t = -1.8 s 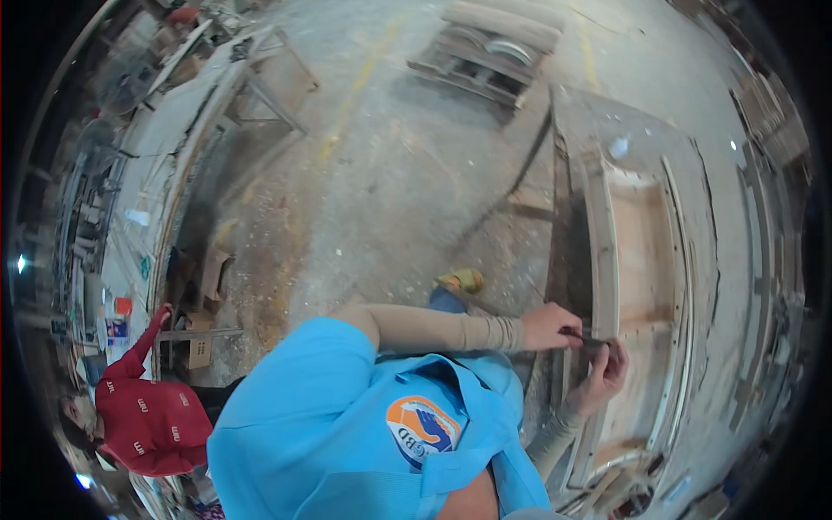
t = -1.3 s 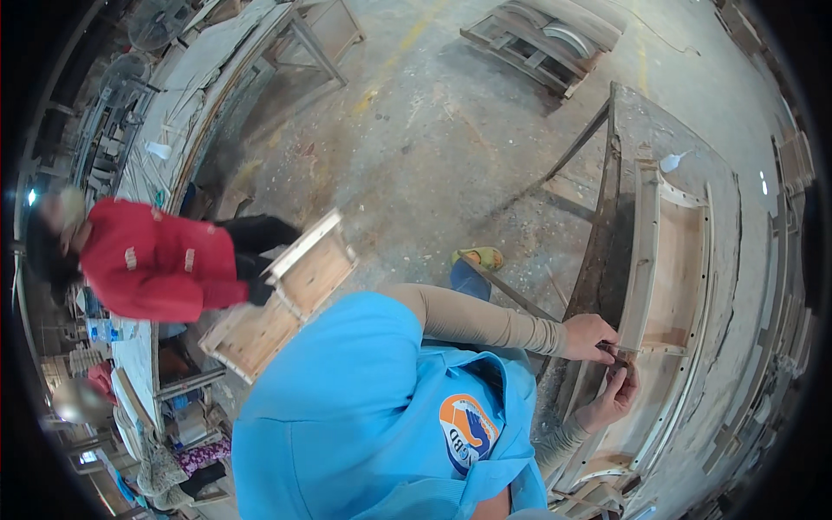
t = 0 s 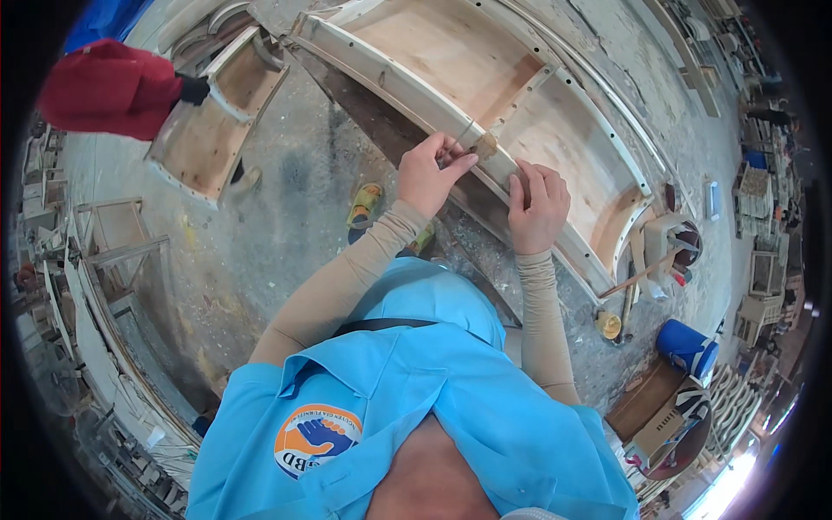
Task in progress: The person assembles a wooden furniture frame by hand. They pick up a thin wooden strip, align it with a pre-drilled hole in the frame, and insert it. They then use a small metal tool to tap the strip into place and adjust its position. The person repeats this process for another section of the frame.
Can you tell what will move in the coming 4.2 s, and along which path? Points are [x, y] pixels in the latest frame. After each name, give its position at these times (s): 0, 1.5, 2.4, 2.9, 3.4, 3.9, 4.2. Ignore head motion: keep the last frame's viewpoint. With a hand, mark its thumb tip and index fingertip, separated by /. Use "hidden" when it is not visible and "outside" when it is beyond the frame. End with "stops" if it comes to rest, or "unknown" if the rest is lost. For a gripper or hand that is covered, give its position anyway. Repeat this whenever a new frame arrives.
small knife with dark handle: [458, 147] [447, 150] [445, 153] [404, 39] outside [267, 38] [288, 85]
long thin wooden strip: hidden hidden [380, 201] [413, 122] [227, 106] [336, 241] [474, 361]
left hand: [473, 160]/[456, 157] [473, 160]/[446, 153] [464, 162]/[445, 148] [448, 80]/[438, 82] outside [293, 80]/[302, 76] [326, 103]/[338, 83]
right hand: [515, 180]/[522, 163] [497, 166]/[506, 146] [508, 154]/[518, 143] [383, 163]/[380, 137] [293, 171]/[297, 142] [363, 340]/[392, 304] [418, 281]/[435, 269]

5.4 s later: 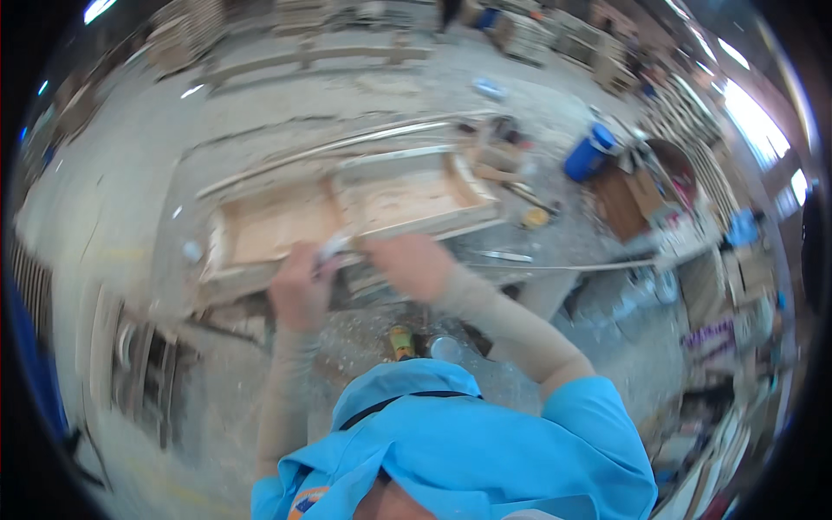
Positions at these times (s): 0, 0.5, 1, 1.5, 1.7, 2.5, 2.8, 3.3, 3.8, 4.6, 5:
small knife with dark handle: [330, 250] [312, 221] [345, 290] [214, 294] [212, 322] [291, 191] [270, 246] [304, 258] [323, 250] [335, 242] [334, 242]
long thin wooden strip: [507, 266] [525, 274] [541, 280] [397, 87] [315, 99] [346, 127] stops
short thin wooden strip: hidden hidden hidden [241, 297] [242, 321] [327, 198] [353, 198] [347, 202] [344, 207] stops
left hand: [331, 259]/[319, 254] [326, 218]/[317, 216] [356, 300]/[356, 291] [237, 295]/[245, 296] [232, 313]/[244, 311] [311, 184]/[316, 173] [293, 245]/[300, 239] [322, 263]/[324, 258] [341, 257]/[334, 255] stops
right hand: [374, 263]/[366, 254] [345, 242]/[343, 231] [402, 307]/[388, 303] [313, 148]/[308, 146] [289, 127]/[274, 121] [343, 210]/[339, 213] [359, 195]/[357, 202] [352, 200]/[351, 206] [349, 201]/[348, 208] [347, 204]/[345, 210] unknown

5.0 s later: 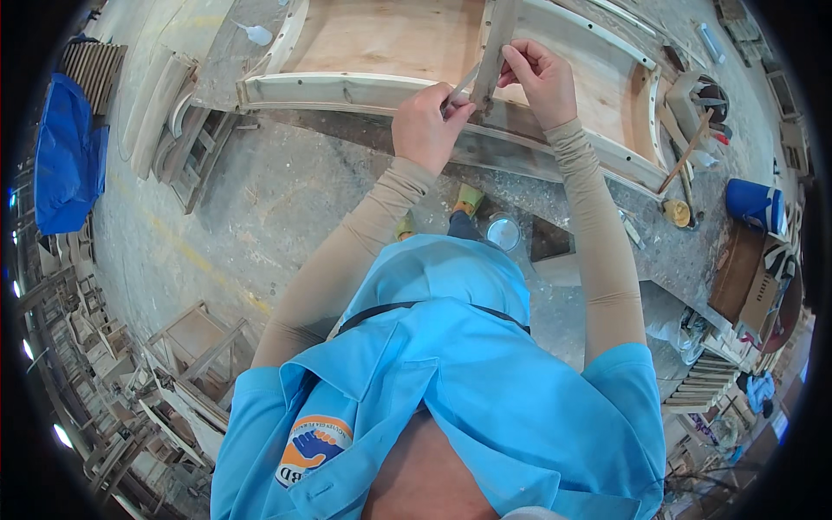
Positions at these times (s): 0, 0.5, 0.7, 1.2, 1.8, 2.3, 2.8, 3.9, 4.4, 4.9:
small knife with dark handle: [460, 86] [464, 91] [463, 90] [434, 101] [462, 90] [460, 90] [317, 63] [277, 77] hidden hidden
short thin wooden strip: [494, 52] [494, 53] [493, 53] [493, 54] [492, 55] [489, 53] [494, 45] [540, 72] [537, 64] [567, 52]
small white glue bottle: [259, 34] [259, 34] [259, 34] [259, 34] [259, 34] [259, 34] [259, 34] [259, 34] [252, 36] [261, 95]
left hand: [468, 108]/[456, 105] [470, 109]/[457, 106] [470, 110]/[457, 107] [455, 115]/[448, 110] [473, 109]/[455, 105] [469, 107]/[451, 104] [340, 65]/[341, 59] [272, 77]/[262, 69] [268, 45]/[258, 40] [281, 115]/[278, 91]

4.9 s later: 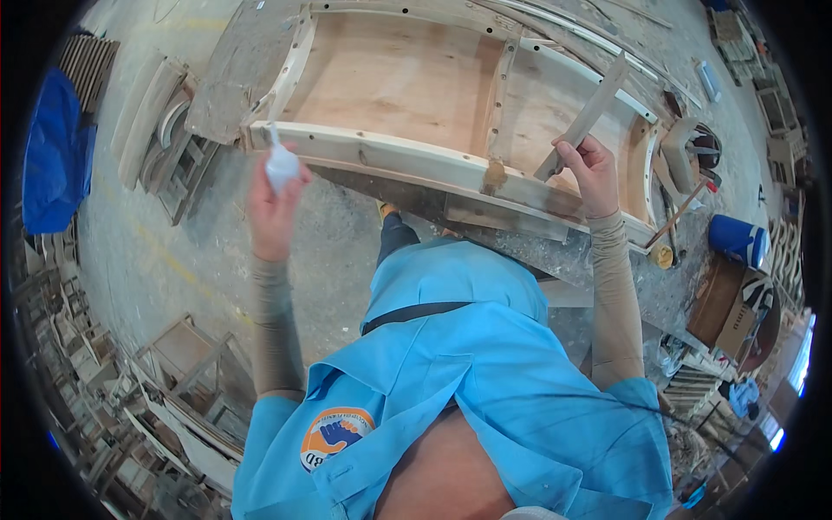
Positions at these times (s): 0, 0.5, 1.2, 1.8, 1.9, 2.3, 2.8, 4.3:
small knife with dark handle: hidden hidden hidden hidden [271, 89] [271, 89] [289, 93] [466, 173]
short thin wooden strip: [581, 120] [609, 142] [596, 245] [581, 303] [588, 301] [624, 279] [612, 287] [630, 149]
small white glue bottle: [281, 166] [329, 153] [252, 60] [267, 61] stops
left hand: [294, 173]/[288, 143] [312, 148]/[301, 124] [260, 69]/[256, 65] [199, 75]/[199, 69] [202, 75]/[203, 66] [202, 123]/[204, 120] [277, 114]/[270, 101] [456, 195]/[458, 165]
right hand: [560, 145]/[553, 143] [581, 169]/[571, 164] [605, 250]/[596, 256] [562, 299]/[554, 293] [575, 296]/[566, 292] [612, 276]/[607, 268] [591, 278]/[589, 269] [604, 159]/[596, 147]

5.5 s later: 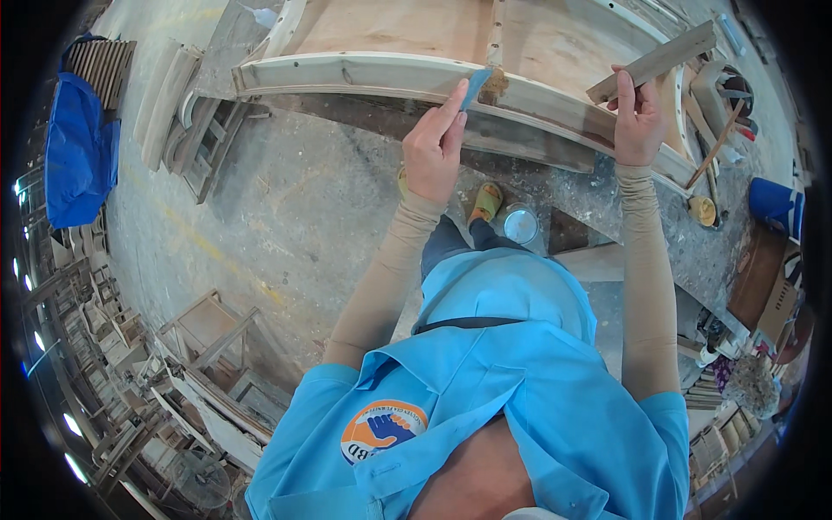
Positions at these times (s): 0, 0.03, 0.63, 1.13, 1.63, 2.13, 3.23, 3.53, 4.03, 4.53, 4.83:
small knife with dark handle: [473, 90] [474, 90] [485, 81] [478, 91] [485, 85] [476, 95] [469, 92] [472, 88] [472, 92] [500, 131] [471, 93]
left hand: [462, 118]/[462, 85] [462, 118]/[462, 86] [475, 112]/[474, 79] [471, 119]/[466, 85] [476, 114]/[473, 80] [470, 124]/[465, 89] [459, 125]/[459, 86] [463, 123]/[464, 82] [464, 127]/[463, 85] [481, 149]/[489, 111] [458, 121]/[460, 83]

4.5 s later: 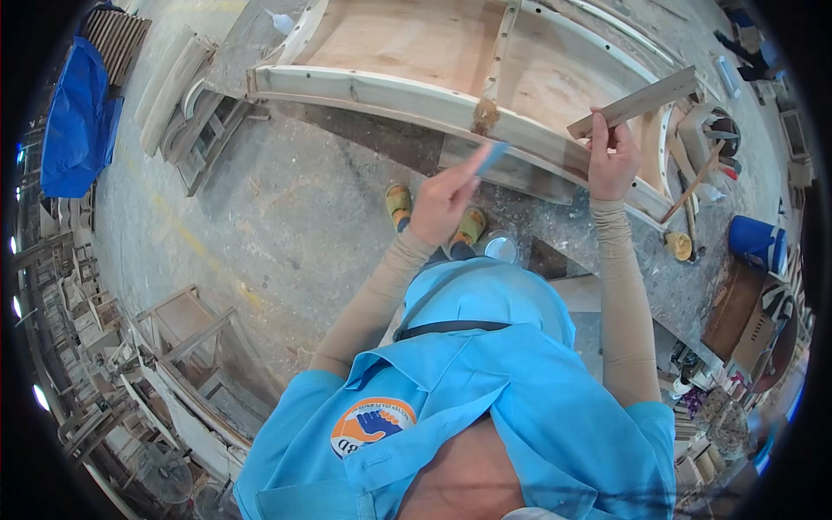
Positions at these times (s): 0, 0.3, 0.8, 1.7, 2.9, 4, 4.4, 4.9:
small knife with dark handle: [489, 159] [466, 120] [476, 117] [488, 123] [468, 120] stops
left hand: [470, 174]/[480, 139] [451, 145]/[457, 111] [465, 142]/[470, 106] [482, 150]/[477, 115] [448, 140]/[463, 109] [447, 144]/[459, 109] [448, 145]/[459, 109] [454, 141]/[457, 106]

